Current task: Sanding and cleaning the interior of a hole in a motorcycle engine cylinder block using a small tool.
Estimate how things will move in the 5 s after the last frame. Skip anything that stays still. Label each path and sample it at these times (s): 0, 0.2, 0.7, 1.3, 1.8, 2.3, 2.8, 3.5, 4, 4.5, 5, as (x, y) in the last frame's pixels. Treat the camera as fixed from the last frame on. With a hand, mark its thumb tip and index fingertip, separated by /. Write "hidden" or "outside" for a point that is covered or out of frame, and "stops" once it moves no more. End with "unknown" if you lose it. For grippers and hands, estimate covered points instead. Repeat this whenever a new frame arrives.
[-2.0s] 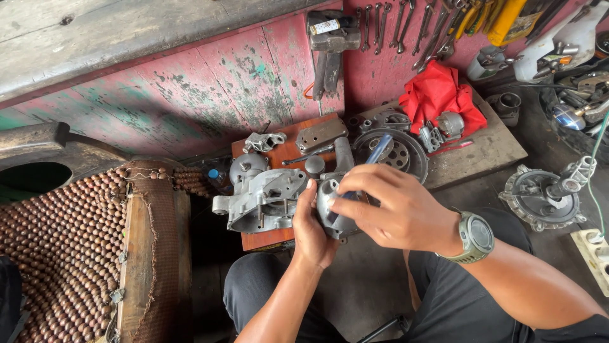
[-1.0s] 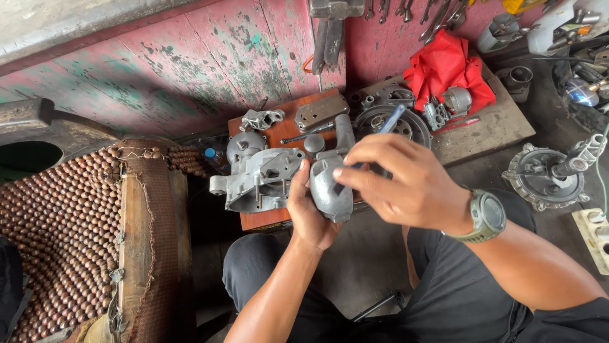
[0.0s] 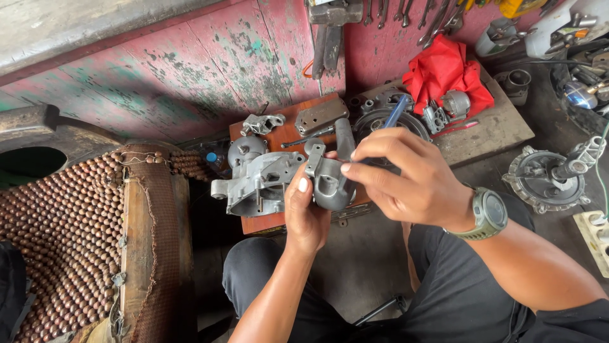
grey metal engine casing with rounded end: (332, 179) (332, 178) (334, 182) (340, 184) (342, 183) (343, 182) stops
left hand: (303, 179)/(328, 153) (307, 179)/(330, 151) (310, 180)/(339, 157) (322, 180)/(348, 170) (324, 182)/(351, 174) (327, 184)/(352, 174) (326, 185)/(351, 176) (328, 186)/(352, 175) (327, 188)/(353, 177) (331, 186)/(354, 173) (331, 187)/(354, 170)
right hand: (363, 165)/(344, 174) (364, 170)/(340, 178) (358, 178)/(340, 188) (358, 177)/(343, 188) (360, 173)/(346, 185) (364, 165)/(354, 174) (364, 170)/(357, 179) (365, 170)/(355, 180) (369, 161)/(359, 169) (368, 168)/(358, 178) (368, 172)/(359, 182)

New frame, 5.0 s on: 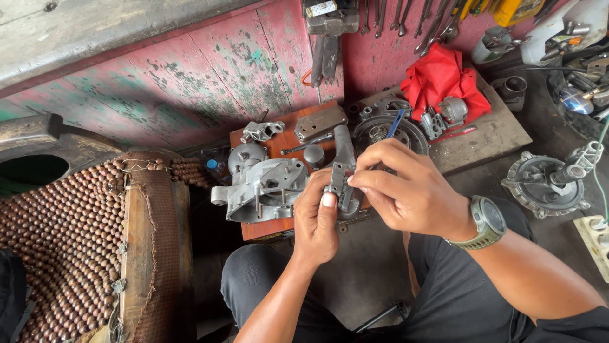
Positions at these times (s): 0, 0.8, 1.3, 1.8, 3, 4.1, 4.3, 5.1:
right hand: (363, 178)/(354, 188) (361, 181)/(351, 190) (363, 172)/(352, 180) (366, 168)/(356, 175) (365, 181)/(354, 192) (363, 184)/(350, 196) (366, 175)/(354, 186) (363, 188)/(351, 182)

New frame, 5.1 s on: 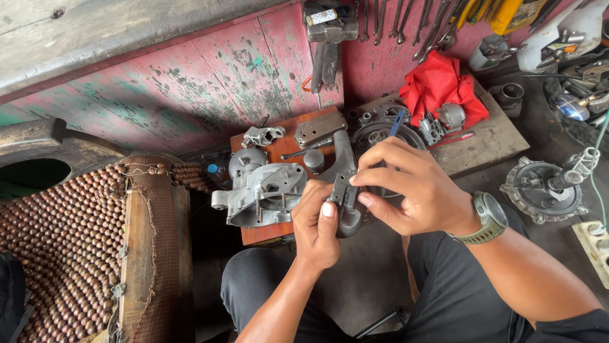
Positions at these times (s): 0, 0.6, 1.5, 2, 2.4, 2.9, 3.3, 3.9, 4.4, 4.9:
grey metal engine casing with rounded end: (344, 197) (345, 196) (336, 197) (330, 196) (329, 196) (329, 195) (329, 195) (332, 195) (335, 195) (341, 193)
left hand: (325, 201)/(350, 190) (326, 200)/(350, 191) (310, 192)/(339, 187) (301, 186)/(337, 183) (299, 186)/(334, 179) (298, 183)/(334, 176) (302, 189)/(331, 174) (312, 197)/(335, 170) (317, 200)/(336, 168) (323, 205)/(343, 168)
right hand: (362, 191)/(350, 185) (362, 189)/(350, 183) (359, 187)/(349, 191) (359, 177)/(350, 182) (354, 187)/(346, 193) (355, 179)/(346, 181) (351, 186)/(340, 190) (352, 178)/(342, 181) (356, 174)/(343, 175) (358, 178)/(344, 178)

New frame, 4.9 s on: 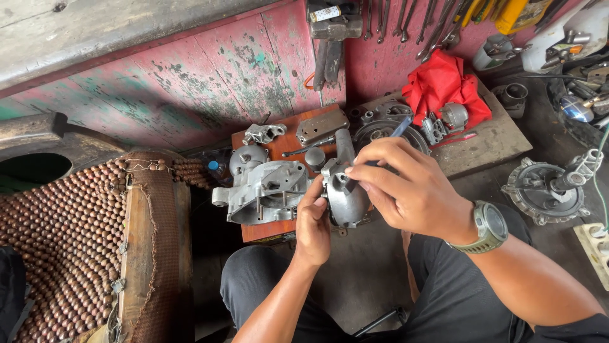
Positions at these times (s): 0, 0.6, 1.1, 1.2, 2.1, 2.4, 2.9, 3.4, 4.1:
left hand: (326, 204)/(346, 167) (314, 188)/(343, 167) (314, 186)/(342, 170) (313, 188)/(341, 170) (308, 181)/(337, 176) (307, 180)/(338, 176) (308, 180)/(337, 177) (305, 181)/(333, 181) (304, 180)/(331, 182)
right hand: (362, 177)/(348, 177) (364, 181)/(351, 186) (367, 175)/(354, 179) (363, 187)/(348, 191) (360, 189)/(347, 193) (359, 188)/(344, 193) (359, 184)/(344, 189) (362, 176)/(350, 179) (359, 190)/(344, 195)

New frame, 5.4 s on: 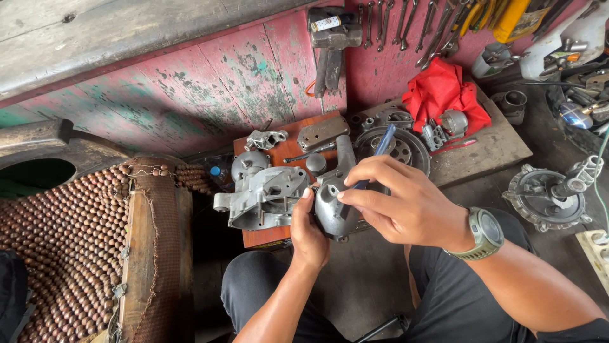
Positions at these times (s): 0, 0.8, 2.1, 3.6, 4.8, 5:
grey metal engine casing with rounded end: (334, 203) (335, 203) (334, 201) (335, 202) (312, 108) (311, 104)
thin blue blade tool: (368, 171) (367, 172) (366, 173) (369, 170) (344, 51) (346, 52)
left hand: (306, 189)/(331, 187) (306, 190)/(330, 188) (304, 187)/(328, 186) (307, 185)/(332, 189) (290, 79)/(307, 102) (288, 81)/(303, 107)
right hand: (357, 197)/(341, 202) (356, 198)/(340, 204) (354, 200)/(337, 204) (356, 198)/(342, 203) (330, 78)/(316, 75) (331, 83)/(317, 79)

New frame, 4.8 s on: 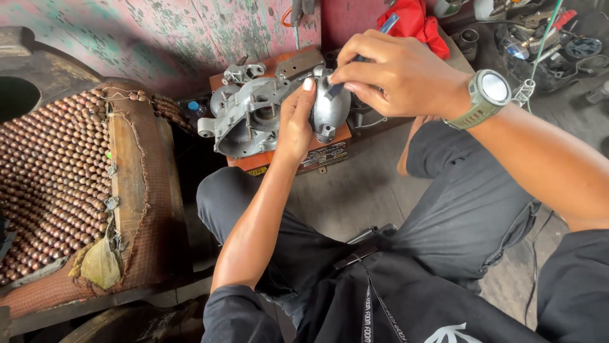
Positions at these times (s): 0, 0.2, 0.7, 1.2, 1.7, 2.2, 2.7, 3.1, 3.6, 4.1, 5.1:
grey metal engine casing with rounded end: (328, 109) (328, 105) (335, 157) (334, 169) (338, 177) (339, 182) (339, 185) (336, 184) stops
thin blue blade tool: (362, 57) (363, 59) (361, 110) (358, 111) (376, 141) (373, 140) (368, 137) (365, 137) stops
left hand: (310, 82)/(324, 104) (309, 83)/(321, 108) (311, 140)/(331, 152) (308, 153)/(330, 164) (317, 152)/(342, 164) (312, 158)/(343, 169) (314, 165)/(339, 171) (311, 163)/(333, 171) (306, 163)/(330, 168) (303, 160)/(335, 156) (306, 175)/(328, 165)
right hand: (347, 82)/(334, 78) (349, 86)/(336, 82) (349, 127)/(339, 128) (339, 142)/(337, 141) (366, 162)/(355, 161) (362, 167)/(351, 167) (358, 164)/(347, 160) (354, 166)/(344, 162) (351, 166)/(338, 162) (349, 159)/(338, 154) (350, 161)/(339, 155)

